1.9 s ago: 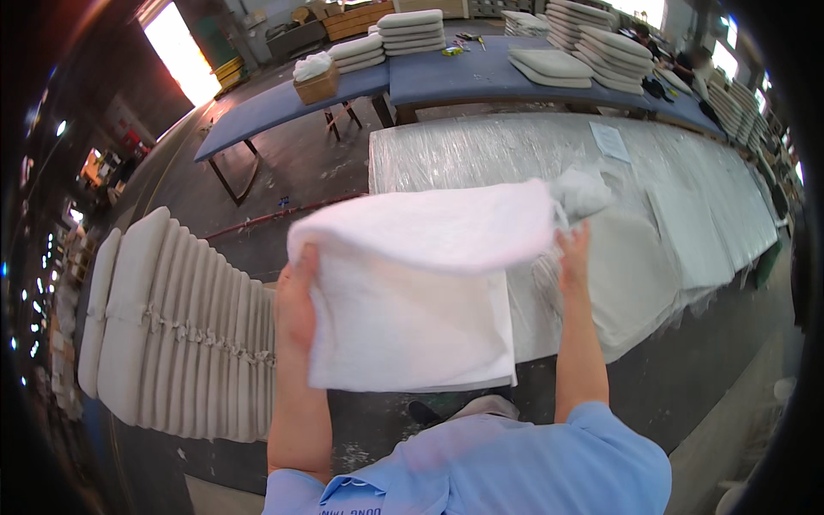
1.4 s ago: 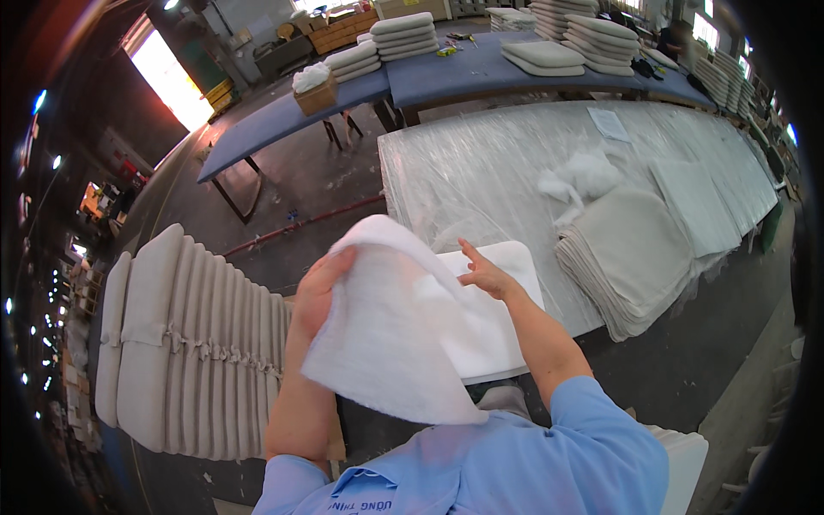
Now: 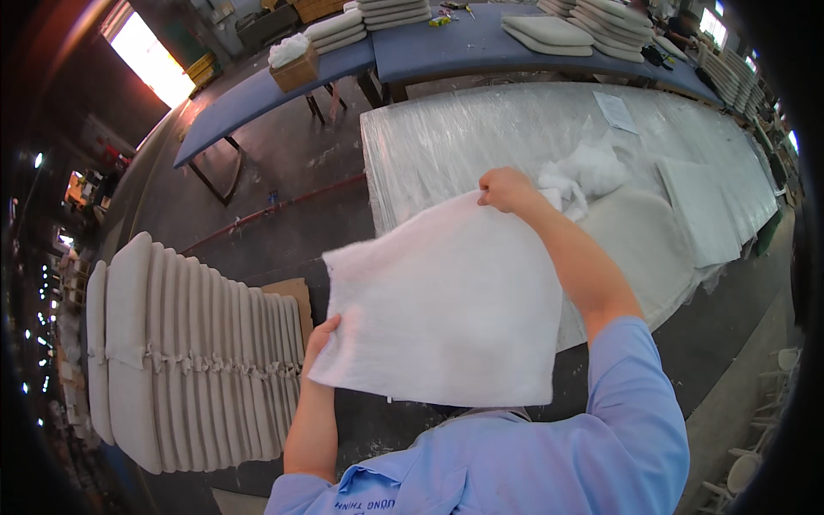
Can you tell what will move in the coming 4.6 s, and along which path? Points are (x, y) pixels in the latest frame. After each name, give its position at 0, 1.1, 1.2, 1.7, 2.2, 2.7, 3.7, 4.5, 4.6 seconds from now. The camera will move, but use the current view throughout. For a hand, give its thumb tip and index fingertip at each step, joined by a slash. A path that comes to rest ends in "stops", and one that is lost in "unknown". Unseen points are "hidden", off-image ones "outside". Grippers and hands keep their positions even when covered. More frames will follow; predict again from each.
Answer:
white fiber batting sheet: (444, 306) (456, 312) stops
left hand: (337, 316)/(360, 315) (385, 360)/(385, 357) (386, 363)/(385, 361) (386, 365)/(386, 365) (384, 367)/(387, 371) (382, 367)/(386, 368) (371, 341)/(371, 349) (376, 346)/(379, 352) (379, 354)/(382, 358)
right hand: (481, 202)/(486, 193) (540, 327)/(545, 330) (544, 329)/(548, 331) (545, 329)/(548, 338) (546, 331)/(547, 339) (544, 332)/(544, 340) (546, 320)/(549, 329) (550, 323)/(551, 328) (555, 329)/(557, 333)

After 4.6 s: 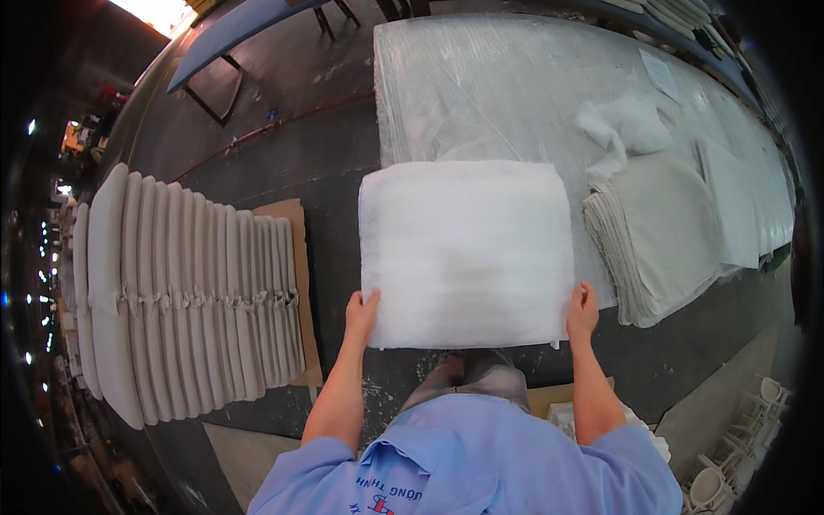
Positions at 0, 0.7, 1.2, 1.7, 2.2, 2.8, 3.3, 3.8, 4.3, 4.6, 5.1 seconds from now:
white fiber batting sheet: (466, 255) (488, 254) (536, 204) (457, 135) (477, 243) (479, 243) (468, 237) (464, 241) (465, 243) (463, 237) (466, 236)
left hand: (374, 289)/(377, 294) (366, 256)/(420, 248) (448, 114)/(461, 121) (322, 135)/(332, 124) (399, 324)/(403, 313) (408, 202)/(385, 188) (390, 232)/(389, 238) (366, 233)/(365, 235) (371, 239)/(368, 236) (381, 176)/(377, 184) (353, 170)/(349, 178)
right hand: (575, 287)/(575, 291) (533, 304)/(508, 294) (627, 223)/(605, 212) (578, 145)/(557, 143) (544, 244)/(545, 247) (543, 252)/(542, 254) (551, 239)/(556, 253) (567, 227)/(565, 241) (565, 223)/(562, 238) (542, 171)/(547, 189) (561, 166)/(563, 178)

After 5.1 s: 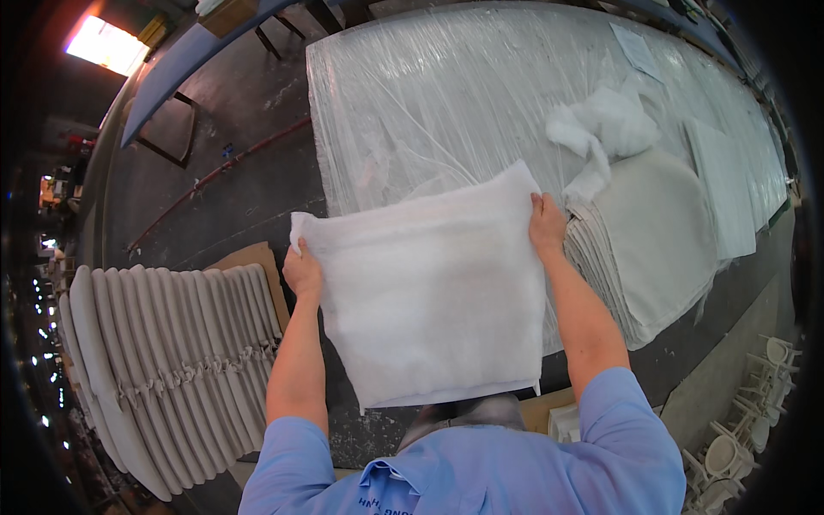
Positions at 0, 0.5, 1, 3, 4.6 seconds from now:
left hand: (301, 236)/(301, 241) (307, 237)/(309, 242) (353, 313)/(353, 306) (337, 358)/(342, 355) (347, 369)/(351, 375)
right hand: (535, 194)/(538, 204) (535, 192)/(539, 206) (531, 262)/(536, 273) (552, 323)/(553, 326) (546, 332)/(548, 345)

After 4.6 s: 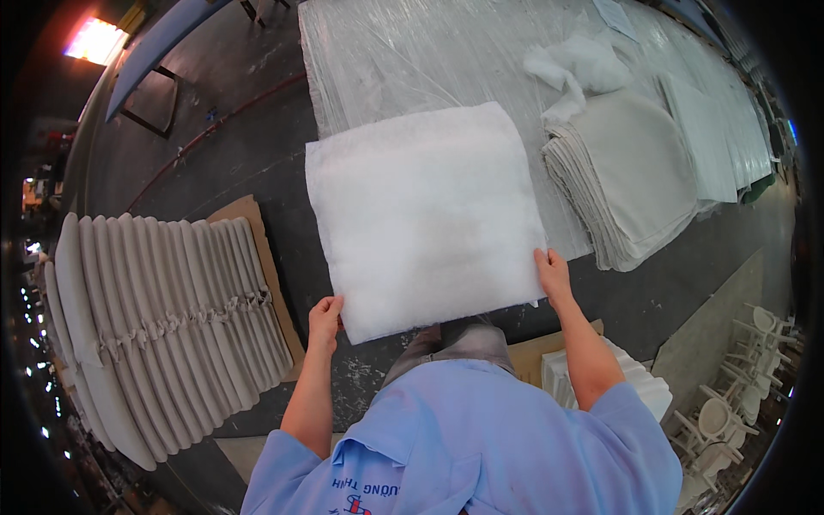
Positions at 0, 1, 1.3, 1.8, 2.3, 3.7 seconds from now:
white fiber batting sheet: (425, 221) (418, 174) (432, 215) (425, 217) stops
left hand: (337, 293)/(341, 300) (276, 181)/(290, 179) (323, 262)/(330, 262) (330, 280)/(336, 282) (328, 292)/(332, 291) (334, 275)/(354, 278)
right hand: (537, 246)/(540, 261) (565, 152)/(556, 162) (554, 229)/(557, 237) (544, 242)/(548, 248) (537, 244)/(538, 245) (532, 239)/(526, 256)

